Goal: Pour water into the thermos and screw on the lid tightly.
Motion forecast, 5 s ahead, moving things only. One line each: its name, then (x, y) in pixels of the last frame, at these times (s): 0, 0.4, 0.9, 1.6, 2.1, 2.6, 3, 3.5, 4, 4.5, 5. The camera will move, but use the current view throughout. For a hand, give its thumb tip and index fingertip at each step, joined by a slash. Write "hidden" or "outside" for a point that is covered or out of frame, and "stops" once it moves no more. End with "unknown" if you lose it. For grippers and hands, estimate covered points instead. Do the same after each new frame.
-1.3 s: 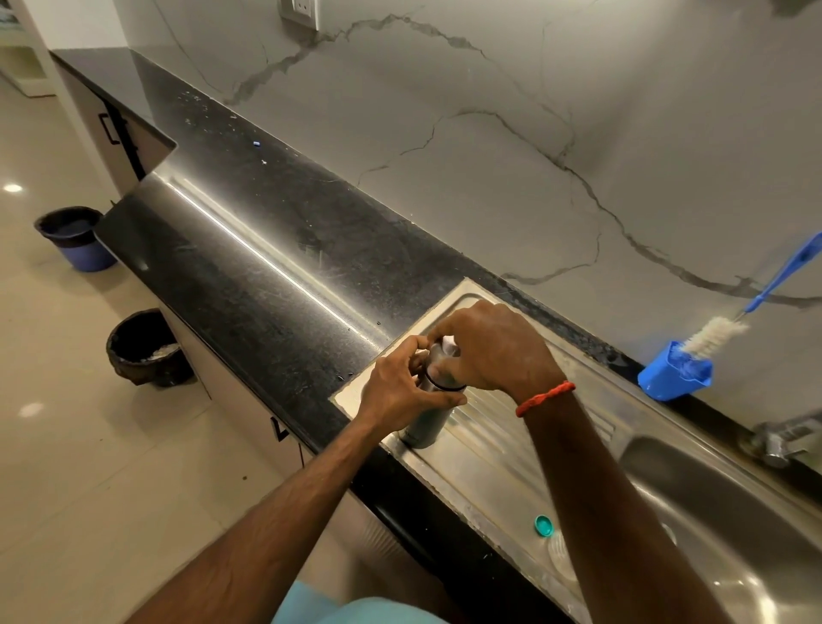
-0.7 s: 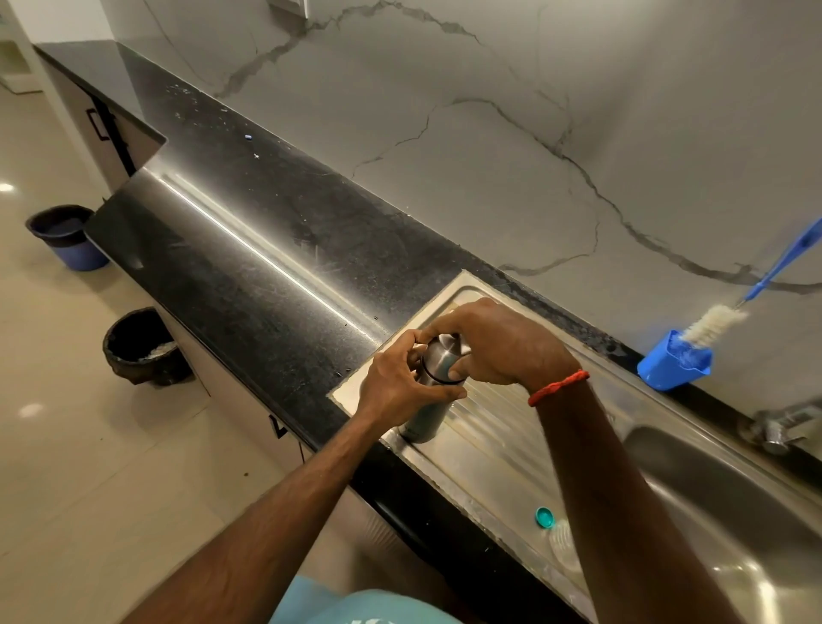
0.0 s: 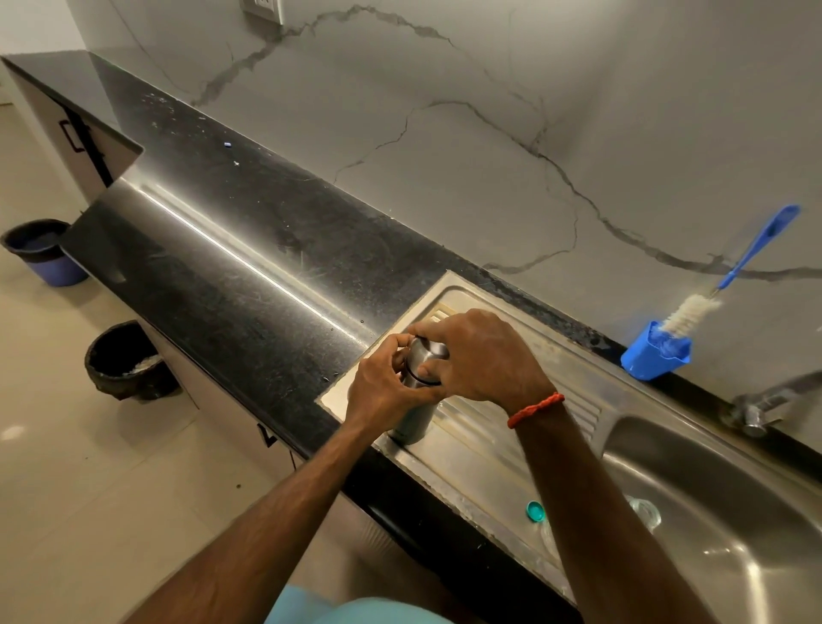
clear plastic water bottle with green label: (640, 517) (640, 517) (640, 517) (640, 517) (635, 473) (610, 447) (595, 450) (591, 458) (586, 469) (589, 479) (607, 479)
green bottle cap: (536, 512) (536, 512) (536, 512) (536, 512) (536, 512) (540, 514) (551, 514) (633, 434) (615, 422) (613, 436) (624, 431)
left hand: (451, 389)/(419, 341) (447, 373)/(422, 300) (543, 324)/(523, 300) (628, 552)/(646, 465) (614, 478)/(631, 429) (603, 463)/(603, 408) (588, 458)/(593, 405) (596, 454)/(596, 404) (599, 465)/(601, 418) (609, 479)/(604, 434) (618, 481)/(619, 432)
right hand: (412, 364)/(405, 322) (429, 354)/(433, 292) (568, 343)/(577, 309) (675, 445)/(680, 417) (608, 485)/(598, 475) (538, 536)/(537, 520) (553, 526)/(557, 517) (629, 448)/(631, 420) (618, 439)/(621, 409) (621, 453)/(609, 417) (612, 425)/(629, 427)

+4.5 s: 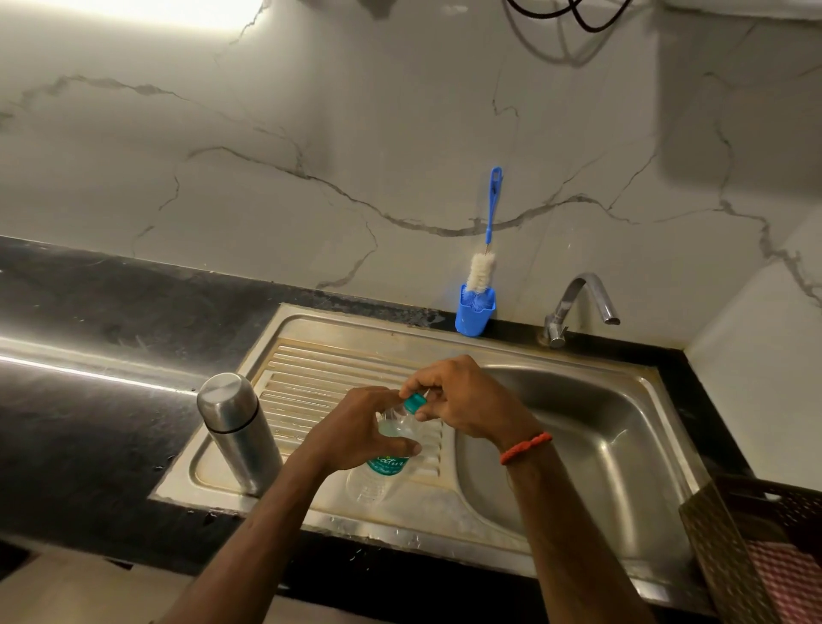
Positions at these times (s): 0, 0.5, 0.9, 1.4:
clear plastic water bottle with green label: (385, 453) (395, 447) (397, 439) (398, 429)
green bottle cap: (415, 403) (421, 395) (418, 396) (420, 382)
left hand: (420, 442)/(414, 403) (426, 439)/(422, 397) (428, 436)/(416, 396) (421, 413)/(404, 354)
right hand: (416, 416)/(401, 390) (399, 397)/(419, 391) (407, 409)/(411, 383) (414, 402)/(408, 374)

